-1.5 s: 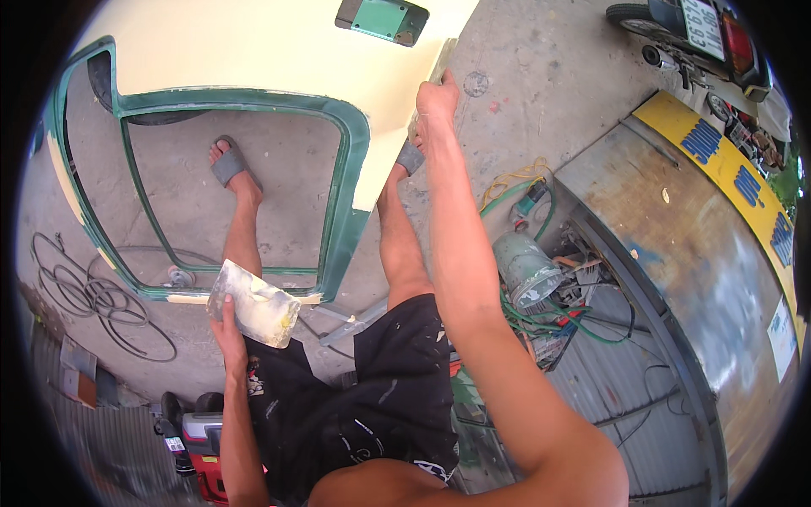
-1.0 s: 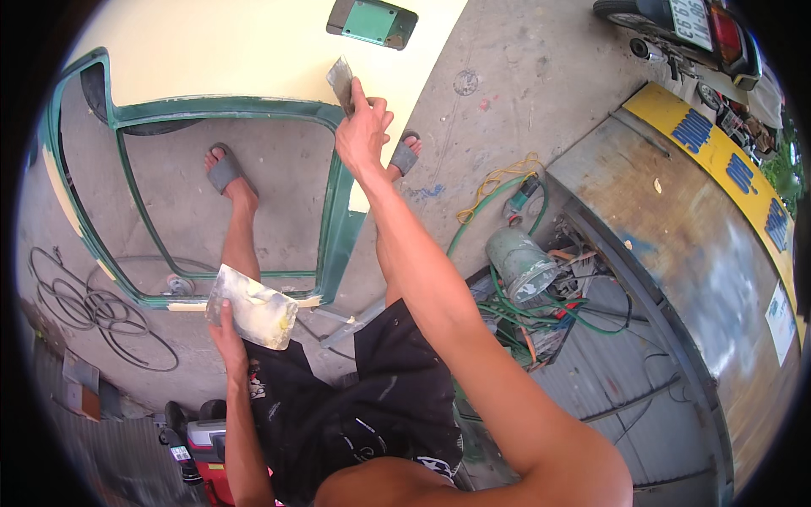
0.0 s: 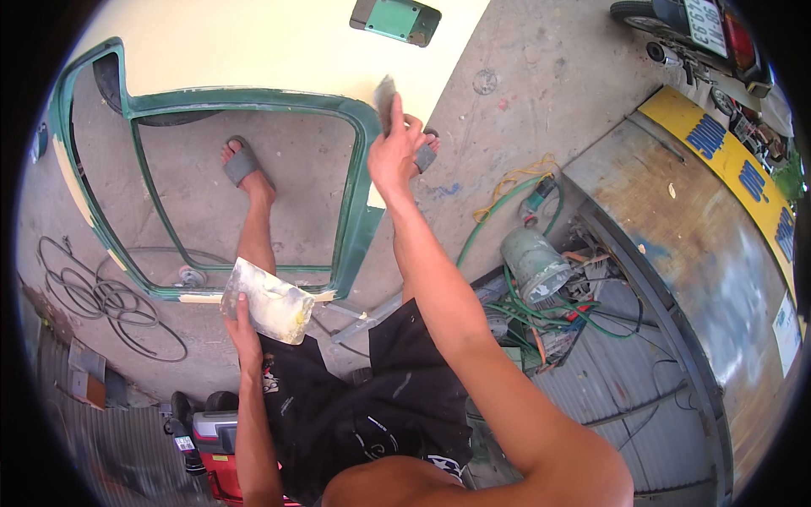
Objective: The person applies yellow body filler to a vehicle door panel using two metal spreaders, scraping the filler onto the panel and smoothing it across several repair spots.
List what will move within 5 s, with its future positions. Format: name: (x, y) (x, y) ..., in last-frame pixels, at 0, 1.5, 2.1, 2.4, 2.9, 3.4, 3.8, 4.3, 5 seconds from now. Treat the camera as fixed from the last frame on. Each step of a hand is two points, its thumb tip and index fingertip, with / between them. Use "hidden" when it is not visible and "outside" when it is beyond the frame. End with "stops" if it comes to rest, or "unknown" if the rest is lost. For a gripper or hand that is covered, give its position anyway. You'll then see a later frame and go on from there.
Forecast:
long dark metal spreader: (387, 112) (445, 89) (345, 123) (390, 80) (436, 82) (448, 39) (418, 36) (424, 43) (468, 59)
right hand: (387, 140)/(397, 99) (425, 89)/(455, 78) (350, 133)/(334, 99) (396, 94)/(372, 55) (442, 93)/(424, 57) (458, 44)/(444, 31) (429, 38)/(430, 27) (441, 48)/(439, 40) (492, 93)/(490, 78)

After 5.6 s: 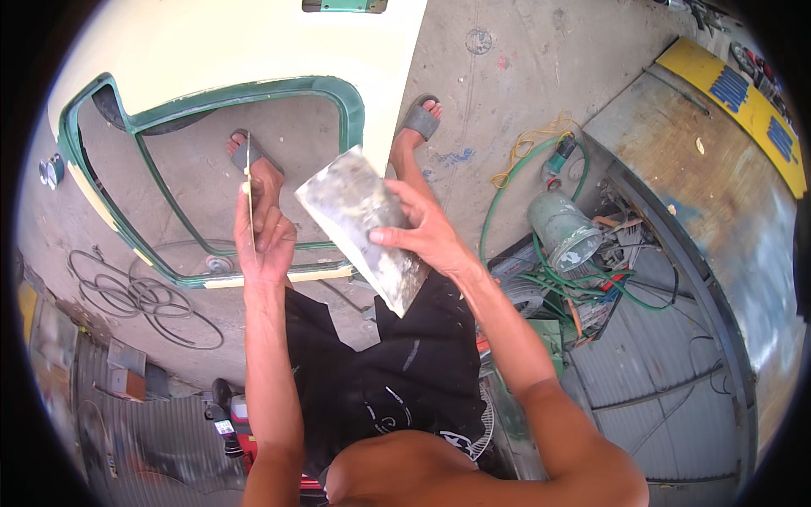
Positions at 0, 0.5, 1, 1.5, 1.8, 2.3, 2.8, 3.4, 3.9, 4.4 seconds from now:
wide metal spreader with yellow smears: (250, 190) (229, 234) (215, 224) (245, 211) (240, 199) (247, 183) (227, 191) (231, 197) (221, 194) (225, 190)
long dark metal spreader: (367, 231) (409, 76) (342, 120) (388, 107) (340, 132) (382, 81) (350, 84) (382, 74) (366, 107) (349, 114)
left hand: (247, 197)/(262, 179) (194, 202)/(213, 194) (179, 211)/(199, 189) (203, 191)/(226, 172) (203, 180)/(224, 163) (208, 161)/(229, 145) (192, 172)/(210, 156) (195, 176)/(215, 161) (183, 176)/(206, 156) (192, 170)/(212, 153)
right hand: (377, 227)/(370, 190) (396, 88)/(412, 78) (341, 129)/(341, 99) (374, 125)/(399, 106) (335, 153)/(353, 115) (371, 92)/(404, 68) (340, 96)/(371, 68) (373, 80)/(409, 63) (353, 117)/(382, 90) (339, 129)/(360, 97)

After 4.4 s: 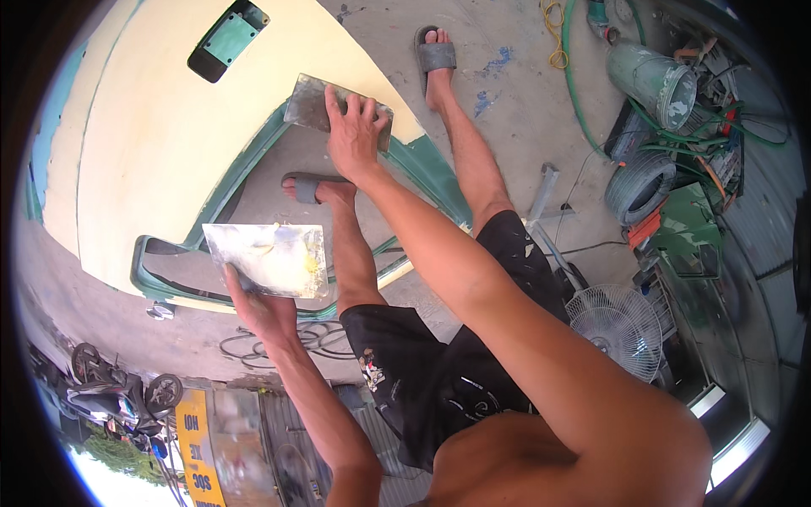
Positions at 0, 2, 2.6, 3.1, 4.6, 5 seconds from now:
wide metal spreader with yellow smears: (266, 260) (265, 249) (273, 240) (245, 201) hidden hidden
long dark metal spreader: (337, 112) (407, 81) outside outside hidden hidden
left hand: (226, 269)/(239, 240) (223, 251)/(236, 229) (233, 260)/(244, 235) (187, 229)/(204, 160) unknown
right hand: (341, 129)/(332, 91) (409, 89)/(409, 81) outside unknown

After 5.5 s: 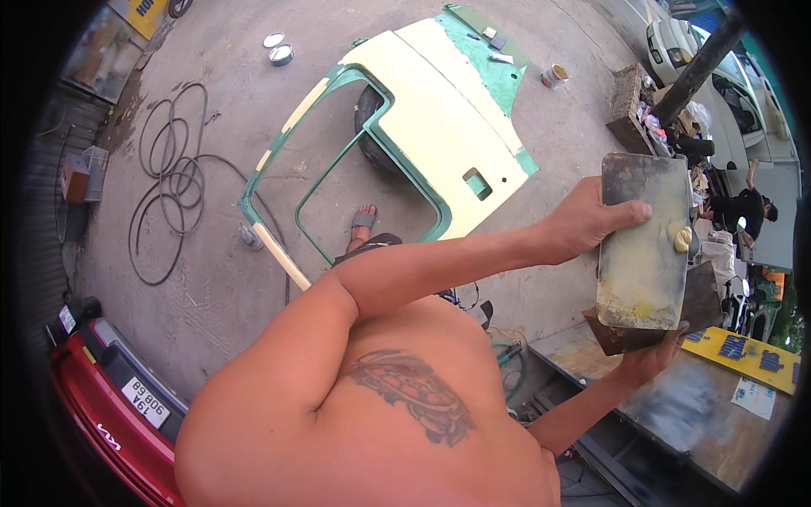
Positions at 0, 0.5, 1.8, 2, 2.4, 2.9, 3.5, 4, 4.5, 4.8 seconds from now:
wide metal spreader with yellow smears: (644, 241) (606, 294) (419, 193) (375, 168) (262, 129) (236, 141) (223, 141) (306, 133) stops
long dark metal spreader: (659, 328) (650, 234) (542, 250) (478, 213) (310, 140) (301, 60) (299, 53) (306, 114) (309, 118) (302, 119)
left hand: (652, 220)/(651, 211) (609, 252)/(615, 235) (418, 197)/(421, 179) (372, 181)/(373, 165) (268, 142)/(274, 139) (224, 134)/(235, 147) (202, 140)/(222, 137) (292, 134)/(305, 132) stops
right hand: (684, 327)/(688, 305) (610, 258)/(622, 231) (555, 247)/(551, 241) (486, 211)/(483, 200) (306, 137)/(311, 132) (302, 45)/(303, 46) (298, 52)/(299, 55) (307, 122)/(295, 120) (308, 131)/(297, 126) (301, 131)/(290, 126)

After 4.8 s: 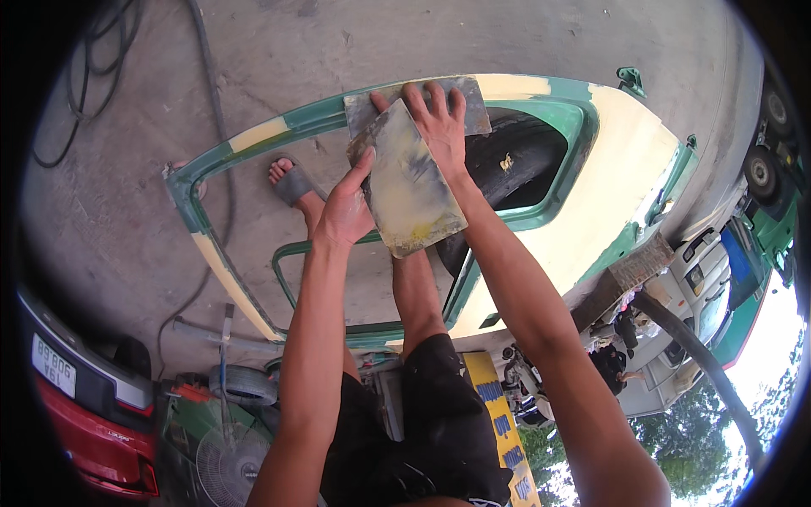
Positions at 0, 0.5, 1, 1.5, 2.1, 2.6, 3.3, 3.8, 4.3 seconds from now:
wide metal spreader with yellow smears: (407, 180) (420, 182) (434, 190) (452, 181) (477, 179) (509, 163) (518, 164) (518, 157) (492, 178)
long dark metal spreader: (418, 109) (435, 114) (452, 119) (468, 118) (494, 115) (520, 103) (532, 104) (530, 95) (510, 110)
left hand: (367, 151)/(396, 144) (382, 151)/(412, 144) (400, 154)/(427, 149) (425, 147)/(444, 145) (455, 143)/(470, 141) (491, 130)/(497, 125) (499, 131)/(503, 127) (500, 121)/(508, 120) (469, 140)/(481, 136)
right hand: (390, 134)/(377, 94) (405, 137)/(393, 95) (425, 142)/(412, 104) (440, 141)/(433, 98) (468, 136)/(463, 97) (501, 119)/(493, 84) (512, 121)/(504, 87) (510, 115)/(503, 79) (483, 135)/(479, 95)

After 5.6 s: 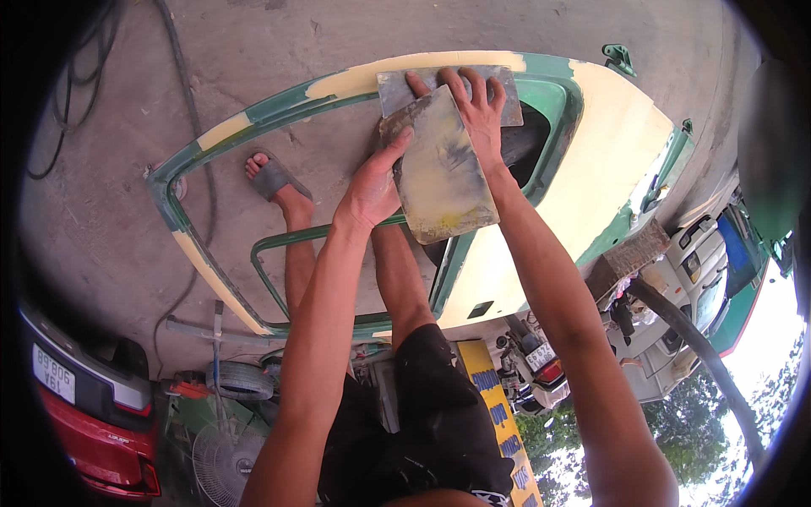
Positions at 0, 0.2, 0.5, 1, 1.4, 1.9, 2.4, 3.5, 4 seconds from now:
wide metal spreader with yellow smears: (438, 166) (460, 146) (462, 167) (506, 139) (527, 146) (506, 170) (377, 161) (407, 194) (218, 201)
long dark metal spreader: (450, 95) (466, 79) (472, 100) (511, 77) (527, 83) (516, 105) (380, 97) (436, 108) (419, 180)
left hand: (405, 129)/(428, 123) (425, 112)/(444, 106) (431, 130)/(444, 120) (481, 106)/(492, 106) (503, 103)/(509, 104) (480, 131)/(486, 125) (333, 139)/(361, 126) (347, 169)/(385, 156) (159, 211)/(184, 176)
right hand: (424, 120)/(413, 74) (440, 106)/(432, 58) (452, 121)/(439, 80) (487, 102)/(481, 60) (506, 104)/(500, 63) (489, 129)/(483, 82) (354, 126)/(340, 77) (436, 142)/(431, 98) (439, 175)/(434, 143)

